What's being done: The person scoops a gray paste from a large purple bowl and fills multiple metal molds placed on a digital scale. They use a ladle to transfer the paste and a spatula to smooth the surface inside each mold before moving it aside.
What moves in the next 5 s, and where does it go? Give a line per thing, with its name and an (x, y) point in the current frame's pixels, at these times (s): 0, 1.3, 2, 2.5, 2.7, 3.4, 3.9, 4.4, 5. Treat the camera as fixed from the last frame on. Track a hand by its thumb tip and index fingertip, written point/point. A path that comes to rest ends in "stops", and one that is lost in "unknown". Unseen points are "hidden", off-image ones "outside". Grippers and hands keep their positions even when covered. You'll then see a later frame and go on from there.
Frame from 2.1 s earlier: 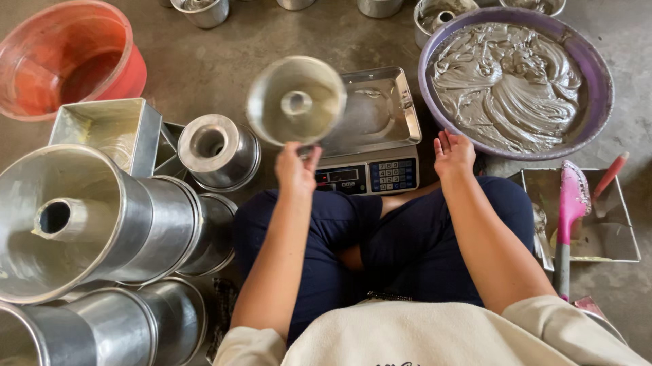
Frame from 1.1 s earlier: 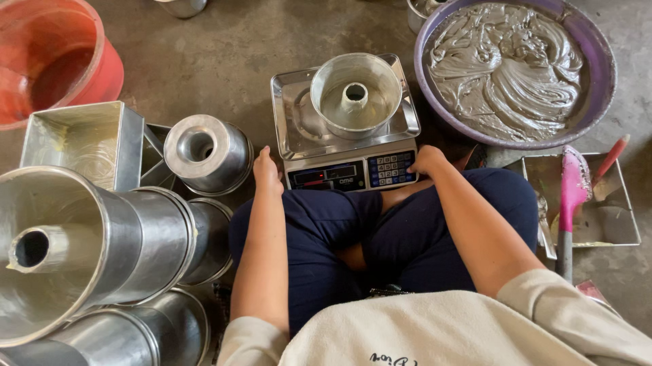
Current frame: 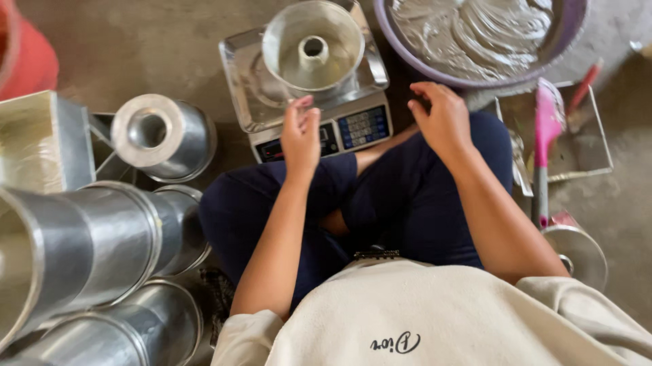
small round aluminum tube mold: (313, 50) (313, 50) (313, 50) (313, 50) (316, 63) (322, 89) (263, 98) (264, 101) (269, 102)
white batter-coated ladle spoon: (520, 163) (580, 98) (339, 97) (393, 32) (383, 24) (391, 47) (550, 80) (506, 68) (514, 75)
left hand: (315, 110)/(310, 98) (441, 136)/(442, 124) (350, 146)/(352, 146) (279, 91)/(264, 89) (266, 72)/(267, 73) (276, 115)/(271, 104) (235, 144)/(247, 130) (238, 144)/(248, 132) (241, 144)/(252, 134)
right hand: (411, 103)/(415, 86) (601, 147)/(608, 149) (360, 141)/(347, 139) (397, 69)/(386, 74) (384, 55)/(373, 54) (393, 83)/(382, 83) (520, 93)/(511, 84) (488, 86)/(489, 81) (491, 89)/(490, 83)

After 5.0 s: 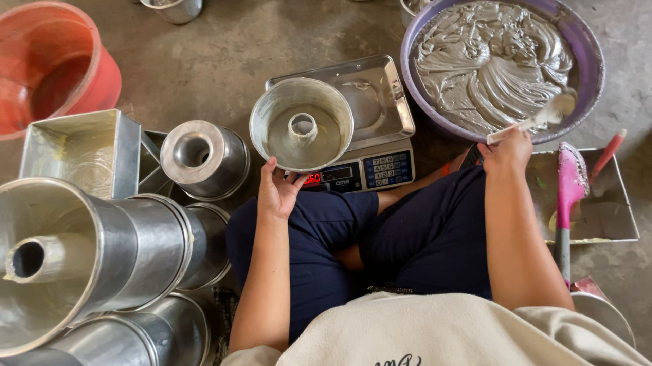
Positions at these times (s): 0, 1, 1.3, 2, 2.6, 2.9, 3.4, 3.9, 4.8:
small round aluminum tube mold: (302, 125) (380, 127) (376, 129) (394, 134) (416, 139) (397, 139) (389, 135) (392, 139) (386, 140)
white batter-coated ladle spoon: (535, 119) (514, 116) (515, 119) (419, 82) (427, 91) (566, 81) (510, 120) (431, 94) (547, 112)
left hand: (272, 160)/(281, 152) (344, 150)/(340, 139) (339, 153)/(334, 142) (353, 148)/(351, 141) (369, 155)/(371, 147) (353, 160)/(365, 160) (351, 165)/(356, 162) (360, 170)/(358, 162) (353, 176)/(356, 174)
right hand: (512, 130)/(511, 124) (539, 119)/(533, 118) (533, 123)/(537, 120) (451, 69)/(447, 69) (454, 82)/(449, 83) (570, 104)/(563, 97) (526, 126)/(528, 123) (457, 98)/(457, 93) (567, 119)/(556, 116)

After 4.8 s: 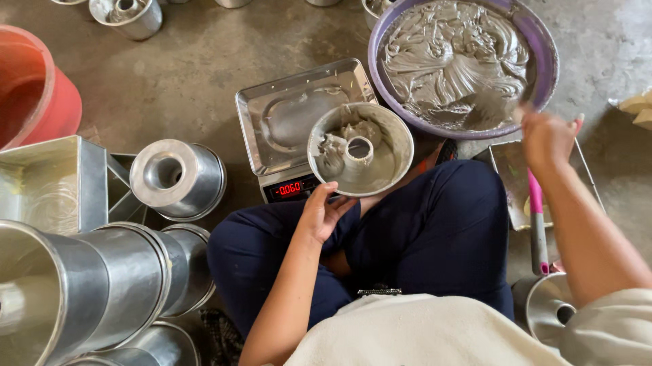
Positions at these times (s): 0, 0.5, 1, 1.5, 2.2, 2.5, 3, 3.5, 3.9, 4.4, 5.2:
small round aluminum tube mold: (360, 149) (361, 149) (349, 143) (326, 130) (311, 111) (311, 111) (311, 111) (318, 112) (327, 112) (310, 111) (301, 119)
white batter-coated ladle spoon: (511, 110) (476, 122) (388, 98) (357, 104) (505, 119) (500, 122) (491, 111) (309, 109) (308, 102) (316, 66) (283, 88)
left hand: (332, 186)/(335, 184) (334, 185)/(332, 171) (327, 179)/(325, 172) (308, 168)/(311, 165) (250, 182)/(249, 170) (248, 176)/(248, 164) (249, 177)/(249, 167) (300, 142)/(289, 133) (304, 141)/(293, 130) (302, 152)/(295, 145) (267, 133)/(258, 128)
right hand: (530, 116)/(520, 114) (493, 126)/(494, 122) (416, 102)/(412, 100) (373, 104)/(369, 101) (535, 136)/(527, 124) (527, 139)/(518, 134) (509, 122)/(502, 120) (321, 112)/(326, 114) (318, 104)/(308, 97) (317, 56)/(325, 39) (293, 89)/(291, 79)

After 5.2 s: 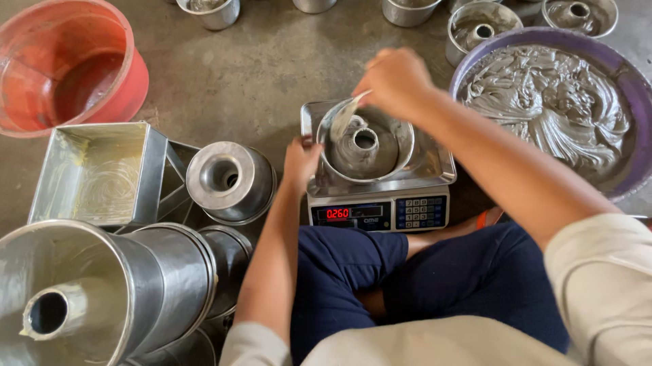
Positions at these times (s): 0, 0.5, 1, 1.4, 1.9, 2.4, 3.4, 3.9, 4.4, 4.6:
small round aluminum tube mold: (365, 140) (362, 143) (367, 138) (356, 136) (320, 92) (422, 147) hidden hidden (412, 137) (315, 79)
white batter-coated ladle spoon: (351, 106) (361, 111) (371, 109) (398, 123) (483, 90) (507, 92) hidden hidden (516, 77) (517, 64)
left hand: (320, 144)/(312, 136) (325, 152)/(311, 145) (327, 144)/(311, 143) (328, 168)/(327, 171) (292, 132)/(288, 132) (373, 168)/(371, 165) (318, 168)/(319, 165) (329, 166)/(331, 162) (380, 168)/(364, 153) (299, 118)/(310, 118)
right hand: (363, 108)/(362, 97) (376, 110)/(378, 106) (387, 115)/(388, 109) (417, 130)/(416, 123) (491, 118)/(476, 117) (471, 149)/(485, 145) (533, 145)/(544, 138) (535, 144)/(547, 136) (473, 136)/(487, 127) (464, 116)/(465, 116)

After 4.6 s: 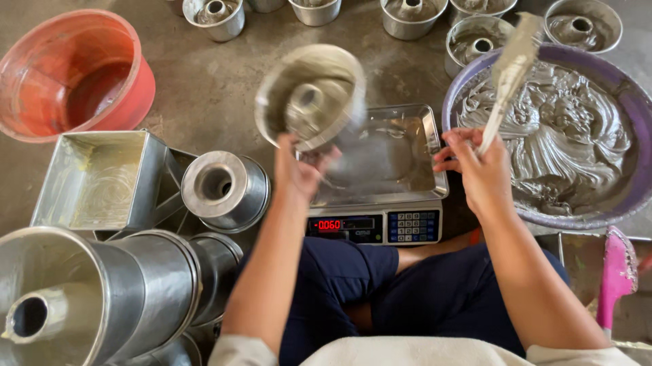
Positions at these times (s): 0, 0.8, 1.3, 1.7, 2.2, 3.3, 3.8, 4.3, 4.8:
small round aluminum tube mold: (311, 99) (223, 109) (152, 101) (133, 112) stops
white batter-coated ladle spoon: (506, 89) (509, 106) (520, 120) (497, 114) (494, 118) (559, 183) (523, 184) (485, 116) (464, 145)
small round aluminum tube mold: (223, 189) (223, 189) (223, 189) (223, 189) (213, 188) (363, 157) (355, 160) (421, 172) (446, 187)
left hand: (295, 136)/(307, 134) (273, 98)/(269, 101) (174, 104)/(185, 93) (238, 98)/(231, 87) (259, 207)/(230, 165) (323, 177)/(332, 176) (324, 187)/(325, 179) (383, 188)/(369, 177) (396, 200)/(390, 187)
right hand: (455, 139)/(456, 139) (464, 141)/(470, 143) (474, 154)/(479, 154) (457, 149)/(464, 152) (457, 150)/(467, 154) (599, 193)/(595, 193) (536, 194)/(543, 193) (528, 126)/(526, 118) (519, 137)/(498, 140)

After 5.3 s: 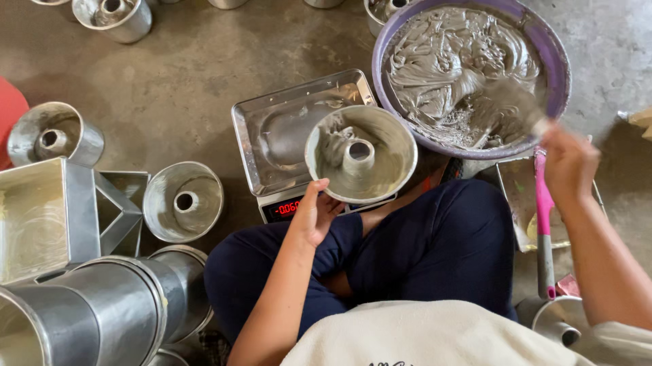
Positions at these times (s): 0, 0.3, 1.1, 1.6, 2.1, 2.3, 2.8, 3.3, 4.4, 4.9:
white batter-coated ladle spoon: (525, 114) (506, 126) (398, 106) (479, 67) (507, 119) (483, 134) (399, 104) (364, 95) (502, 136) (417, 113)
small round aluminum tube mold: (361, 154) (352, 152) (371, 147) (364, 149) (339, 144) (342, 147) (358, 143) (328, 132) (320, 126) (324, 126)
left hand: (323, 180)/(335, 178) (316, 182)/(321, 177) (348, 183)/(344, 173) (343, 186)/(342, 177) (311, 183)/(317, 180) (320, 186)/(322, 182) (349, 184)/(335, 172) (320, 168)/(317, 164) (256, 180)/(251, 170) (302, 158)/(298, 154)
right hand: (549, 135)/(544, 120) (535, 128)/(522, 123) (426, 104)/(430, 101) (488, 94)/(487, 80) (532, 124)/(531, 122) (497, 135)/(502, 129) (422, 107)/(428, 107) (381, 105)/(380, 103) (545, 161)/(533, 153) (444, 129)/(435, 124)

